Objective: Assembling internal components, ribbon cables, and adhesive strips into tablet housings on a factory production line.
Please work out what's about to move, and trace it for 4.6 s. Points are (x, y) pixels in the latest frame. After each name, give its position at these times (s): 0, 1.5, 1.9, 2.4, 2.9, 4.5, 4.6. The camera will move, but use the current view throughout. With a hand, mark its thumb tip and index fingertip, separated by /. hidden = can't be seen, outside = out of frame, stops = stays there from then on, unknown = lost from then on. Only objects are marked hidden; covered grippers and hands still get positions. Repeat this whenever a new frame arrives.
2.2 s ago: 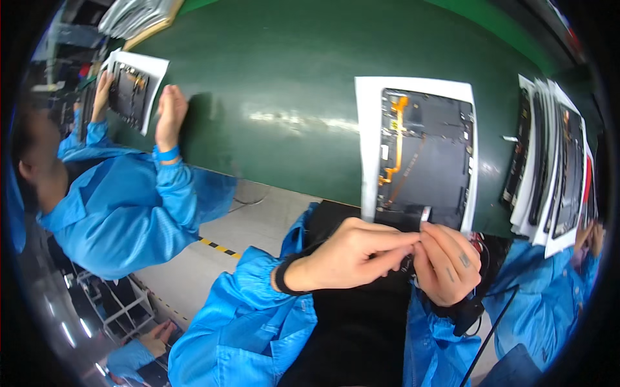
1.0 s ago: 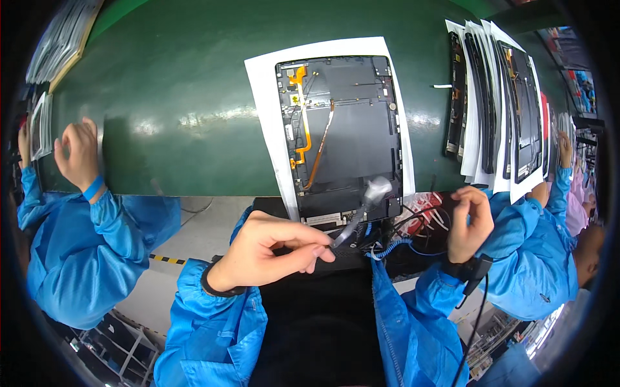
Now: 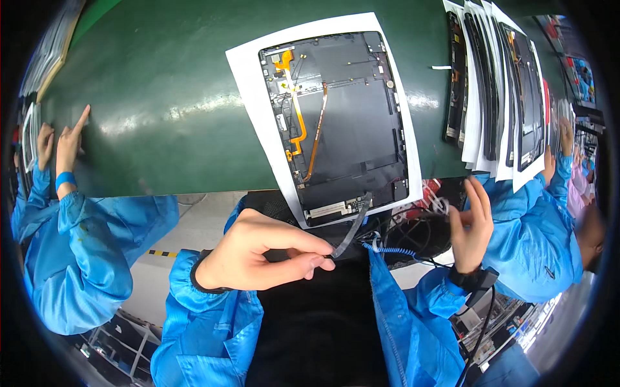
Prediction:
black tablet housing on white sheet: (337, 128) (329, 117) (328, 114) (326, 115) stops
black ribbon cable: (354, 228) (354, 136) (351, 134) (350, 135) (348, 132) (343, 132) (343, 131)
left hand: (314, 261)/(326, 252) (333, 224)/(355, 197) (329, 226)/(355, 197) (329, 227)/(355, 198) (335, 223)/(352, 189) (330, 166)/(340, 124) (329, 164)/(340, 123)
right hand: (453, 211)/(462, 186) (359, 73)/(357, 67) (353, 70)/(355, 68) (349, 70)/(352, 68) (347, 69)/(349, 65) (349, 76)/(347, 71) (349, 75)/(347, 70)

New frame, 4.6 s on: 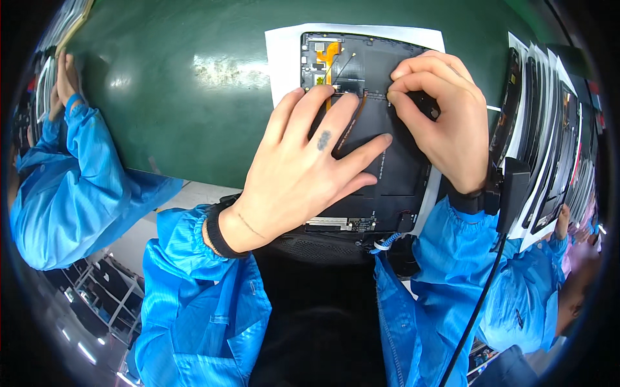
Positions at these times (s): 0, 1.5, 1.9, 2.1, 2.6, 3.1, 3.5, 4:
black tablet housing on white sheet: (368, 128) (361, 132) (355, 151) (322, 127) (193, 61) stops
black tablet housing on white sheet: (560, 155) (560, 155) (560, 155) (560, 155) (560, 155) (527, 128) (367, 172) (359, 174)
black ribbon cable: (384, 160) (190, 75) stops
thin copper ribbon cable: hidden hidden hidden hidden hidden (515, 109) (515, 109) (335, 188)
left hand: (360, 180)/(381, 144) (283, 207)/(285, 173) (308, 222)/(296, 214) (228, 178)/(224, 176) (131, 136)/(101, 119) (369, 213)/(388, 160) (326, 219)/(328, 168) (307, 234)/(323, 218)
right hand: (403, 95)/(402, 89) (403, 77)/(407, 64) (496, 233)/(499, 238) (523, 247)/(536, 240) (520, 227)/(524, 215) (468, 232)/(474, 235) (363, 254)/(365, 243) (362, 161)/(368, 153)

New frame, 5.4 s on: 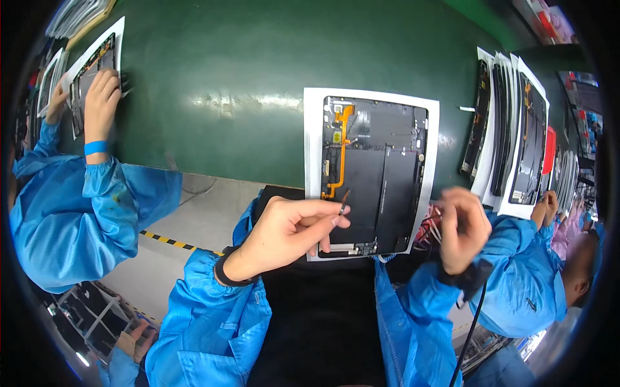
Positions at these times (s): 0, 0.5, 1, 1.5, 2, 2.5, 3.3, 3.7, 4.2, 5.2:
black ribbon cable: (383, 193) (383, 193) (383, 193) (383, 193) (383, 193) (383, 193) (383, 193) (391, 195) (379, 227) (394, 245)
thin copper ribbon cable: (345, 198) (355, 204) (353, 196) (357, 175) (361, 173) (360, 174) (354, 188) (357, 182) stops
left hand: (333, 220)/(346, 209) (351, 220)/(348, 218) (327, 210)/(337, 191) (326, 205)/(344, 192) (324, 207)/(348, 192) (328, 203)/(353, 185) (341, 184)/(370, 160) (349, 172)/(372, 144) (371, 245)/(379, 242) (364, 264)/(376, 255)
right hand: (448, 204)/(447, 202) (367, 223)/(370, 208) (374, 169)/(377, 161) (374, 152)/(380, 146) (374, 152)/(382, 147) (373, 154)/(381, 148) (391, 154)/(397, 143) (392, 155)/(397, 145) (368, 254)/(378, 246) (410, 231)/(416, 231)

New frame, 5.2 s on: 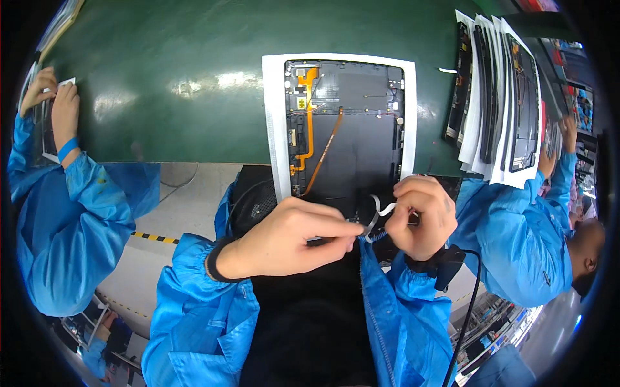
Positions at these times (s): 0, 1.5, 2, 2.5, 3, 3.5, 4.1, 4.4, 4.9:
black tablet housing on white sheet: (344, 138) (341, 145) (335, 123) (345, 115) stops
black ribbon cable: (374, 215) hidden (398, 187) (377, 149) (371, 132) (365, 135) stops
left hand: (347, 239)/(359, 229) (293, 204)/(290, 184) (279, 166)/(282, 139) (292, 186)/(300, 157) (329, 217)/(337, 185) (326, 226)/(348, 194) (323, 226)/(347, 194) (324, 226)/(347, 192) (330, 222)/(348, 179)
right hand: (395, 201)/(401, 201) (398, 192)/(402, 182) (405, 160)/(413, 154) (397, 110)/(402, 101) (384, 87)/(390, 80) (378, 86)/(384, 82) (379, 85)/(382, 79) stops

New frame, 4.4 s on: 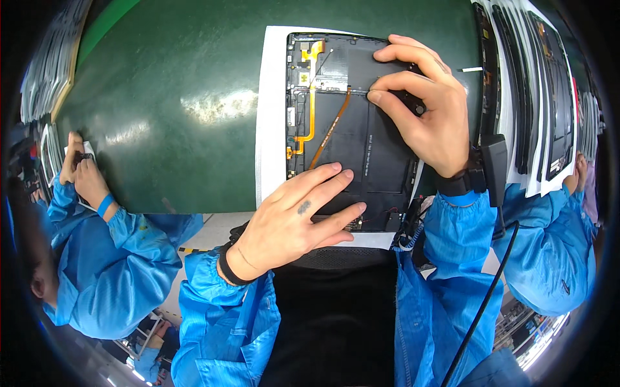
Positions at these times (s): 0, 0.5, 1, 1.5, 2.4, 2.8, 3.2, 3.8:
left hand: (341, 240)/(359, 209) (346, 237)/(358, 197) (348, 219)/(359, 182) (350, 189)/(365, 151) (357, 172)/(371, 131) (358, 173)/(373, 128) (358, 162)/(372, 98) (266, 231)/(255, 203)

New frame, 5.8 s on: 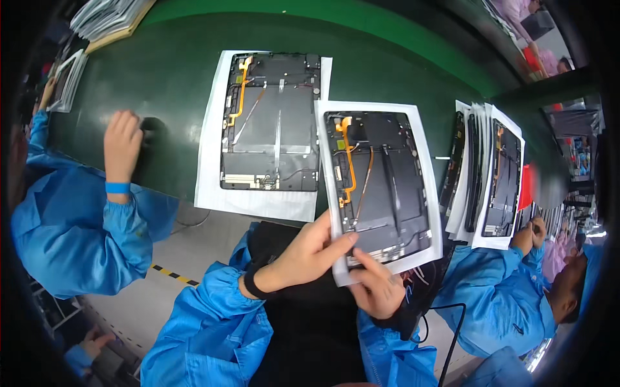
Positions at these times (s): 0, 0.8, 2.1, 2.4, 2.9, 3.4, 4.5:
black tablet housing on white sheet: (378, 186) (358, 209) stops
thin copper ribbon cable: (365, 189) (337, 219) (339, 225) (336, 230) (335, 231) (343, 226) (345, 212)
left hand: (351, 241)/(358, 217) (324, 261)/(331, 251) (331, 245)/(345, 236) (331, 251)/(344, 243) (327, 250)/(332, 248) (325, 247)/(330, 226) (315, 255)/(335, 229)
right hand: (358, 279)/(360, 276) (359, 196)/(365, 192) (344, 237)/(347, 229) (393, 214)/(396, 208) (435, 266)/(440, 255) (350, 231)/(349, 219) (360, 195)/(368, 189)

